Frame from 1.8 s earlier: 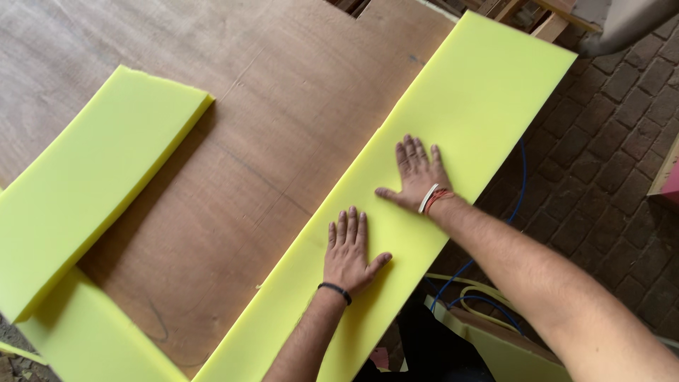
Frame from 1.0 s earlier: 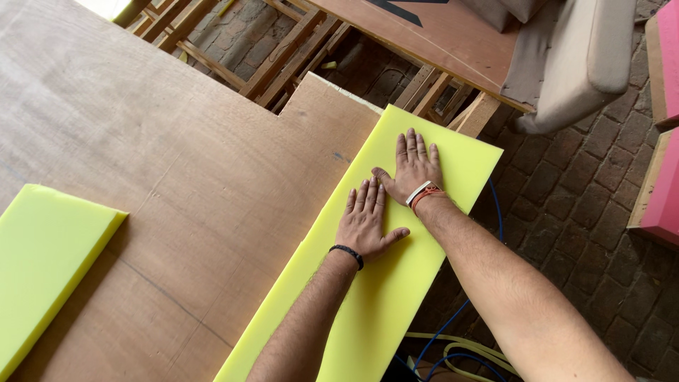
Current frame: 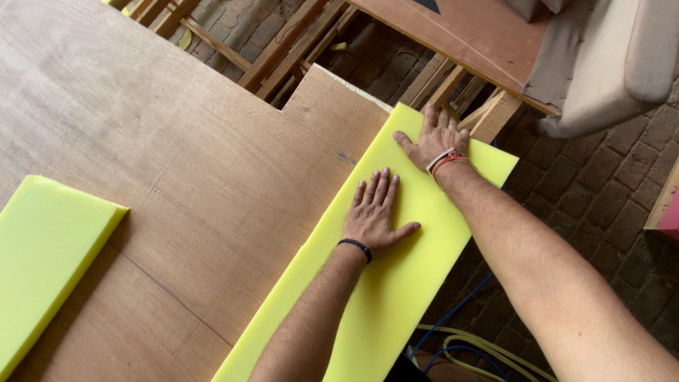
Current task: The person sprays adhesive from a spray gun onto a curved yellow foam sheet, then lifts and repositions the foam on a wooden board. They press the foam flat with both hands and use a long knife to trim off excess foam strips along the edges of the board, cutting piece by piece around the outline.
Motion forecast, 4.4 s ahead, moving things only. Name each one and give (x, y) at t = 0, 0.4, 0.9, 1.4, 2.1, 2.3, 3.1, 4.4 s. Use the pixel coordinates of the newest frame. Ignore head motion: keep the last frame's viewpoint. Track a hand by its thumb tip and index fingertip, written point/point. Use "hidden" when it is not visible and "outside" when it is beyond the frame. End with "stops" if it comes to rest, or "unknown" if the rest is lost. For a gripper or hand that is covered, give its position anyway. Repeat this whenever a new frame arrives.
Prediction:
left hand: (420, 224)/(393, 176) (419, 221)/(392, 173) (382, 247)/(359, 206) (369, 258)/(346, 219) outside/(258, 350) outside outside outside
right hand: (398, 138)/(432, 104) (388, 149)/(410, 102) (373, 155)/(382, 104) (393, 175)/(404, 126) (300, 300)/(290, 256) (278, 343)/(266, 297) outside outside

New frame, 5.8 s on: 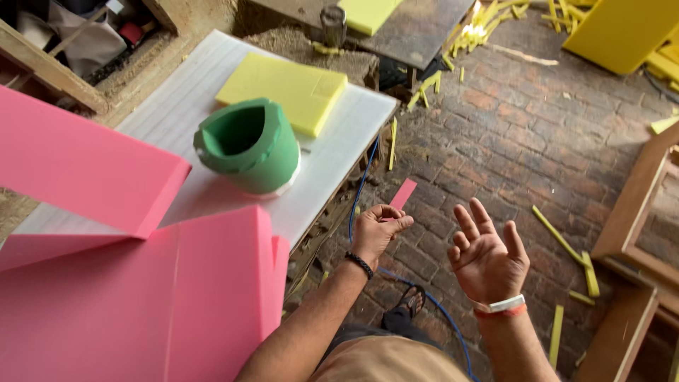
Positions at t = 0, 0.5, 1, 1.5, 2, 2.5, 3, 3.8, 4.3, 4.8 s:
long metal knife blade: hidden hidden outside outside outside outside outside outside (469, 11) (441, 137)
left hand: (407, 218)/(399, 220) (420, 133)/(425, 145) (464, 54)/(467, 55) outside/(489, 10) outside outside outside outside (537, 59)/(541, 63) (546, 134)/(550, 132)
right hand: (513, 222)/(473, 202) (595, 139)/(536, 124) (613, 53)/(577, 53) outside outside outside outside outside (469, 8)/(480, 5) (439, 123)/(449, 118)

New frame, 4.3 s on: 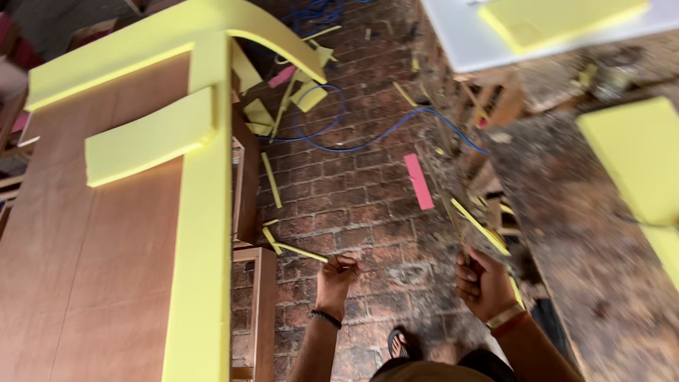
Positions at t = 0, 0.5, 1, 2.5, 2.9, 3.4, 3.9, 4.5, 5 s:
long metal knife blade: (450, 202) (362, 85) (316, 7) outside outside (91, 20) (57, 74) (61, 103) (54, 110)
long yellow foam sheet: (159, 40) (159, 40) (159, 40) (159, 40) (159, 40) (159, 40) (159, 40) (108, 123) (120, 136)
left hand: (361, 264)/(355, 264) (304, 159)/(304, 171) (280, 96)/(280, 97) (224, 25)/(212, 41) (165, 29)/(155, 50) (155, 56)/(146, 73) (88, 79)/(78, 101) (46, 105)/(35, 122) (40, 104)/(35, 120)
right hand: (471, 246)/(464, 262) (382, 120)/(377, 127) (332, 57)/(329, 59) outside outside (130, 24)/(130, 28) (87, 73)/(89, 75) (87, 97)/(89, 98) (79, 103)/(80, 104)

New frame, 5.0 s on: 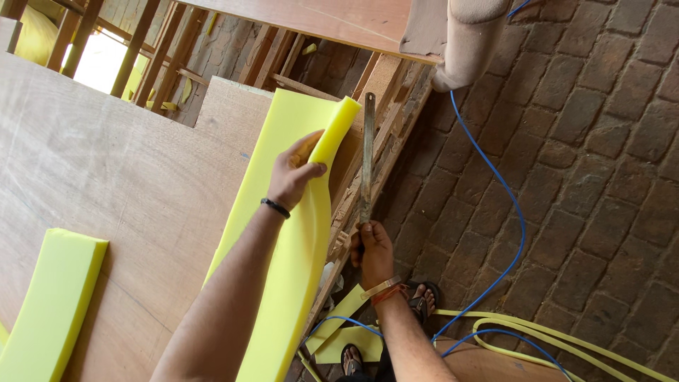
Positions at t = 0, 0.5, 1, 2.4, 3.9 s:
long metal knife blade: (367, 161) (356, 84) (352, 89) (375, 141) (317, 242)
long yellow foam sheet: (278, 255) (313, 261) stops
left hand: (325, 168)/(323, 132) (333, 155)/(323, 121) (334, 152)/(326, 120) (344, 187)/(331, 146) (286, 319)/(278, 274)
right hand: (368, 219)/(357, 223) (341, 188)/(332, 183) (338, 198)/(330, 188) (351, 249)/(341, 244) (291, 343)/(280, 340)

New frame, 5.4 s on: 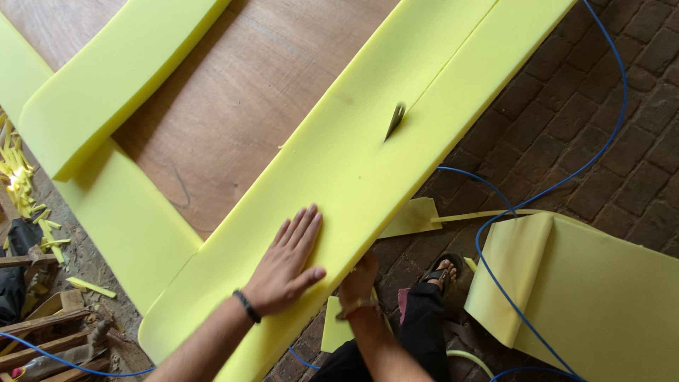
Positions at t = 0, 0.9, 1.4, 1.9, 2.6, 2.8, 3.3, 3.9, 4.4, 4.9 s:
long metal knife blade: (394, 124) (348, 165) (333, 191) (305, 304) (298, 317) (322, 320) (427, 315) (322, 266) (308, 274) (297, 261)
long yellow foam sheet: (355, 164) (355, 164) (355, 164) (355, 164) (355, 164) (355, 164) (258, 273) (219, 320) stops
long yellow foam offcut strip: hidden hidden hidden (318, 315) (318, 315) (318, 315) (336, 281) (298, 374) stops
left hand: (328, 272)/(316, 211) (245, 373)/(232, 326) (239, 378)/(227, 335) (242, 379)/(224, 345) (245, 374)/(229, 342) (248, 377)/(228, 345) (305, 343)/(305, 343) outside/(231, 373) outside/(234, 367) outside/(232, 371)
right hand: (357, 228)/(347, 224) (332, 283)/(324, 292) (320, 294)/(315, 310) (307, 330)/(300, 344) (302, 335)/(299, 345) (328, 365)/(321, 367) (405, 377)/(399, 374) (313, 332)/(312, 328) (307, 330)/(308, 334) (302, 329)/(300, 323)

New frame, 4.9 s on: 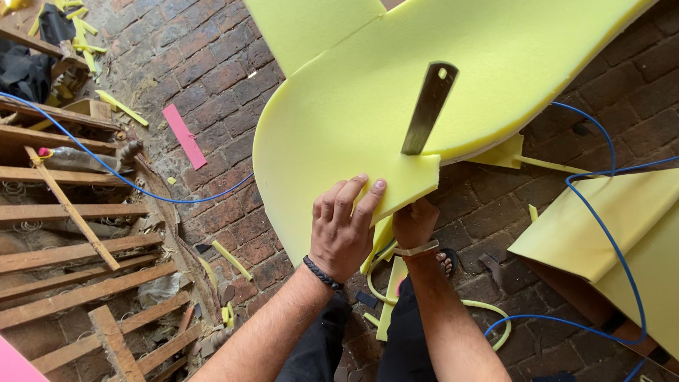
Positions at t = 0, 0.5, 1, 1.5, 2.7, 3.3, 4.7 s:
long metal knife blade: (424, 119) (536, 258) (282, 95) (354, 184) (444, 154) (436, 132) (369, 123)
long yellow foam sheet: (488, 64) (487, 51) (479, 35) (495, 41) (482, 40) stops
wide yellow foam offcut: hidden hidden (237, 224) (239, 231) outside hidden hidden
left hand: (362, 211)/(380, 181) (327, 239)/(332, 210) (325, 236)/(327, 202) (318, 240)/(325, 204) (141, 284)/(136, 267) (383, 208)/(390, 183) (378, 228)/(391, 200)
right hand: (399, 196)/(398, 189) (533, 315)/(533, 305) (313, 133)/(306, 109) (384, 221)/(386, 213) (401, 226)/(400, 221) (406, 202)/(405, 196) (374, 200)/(380, 186)

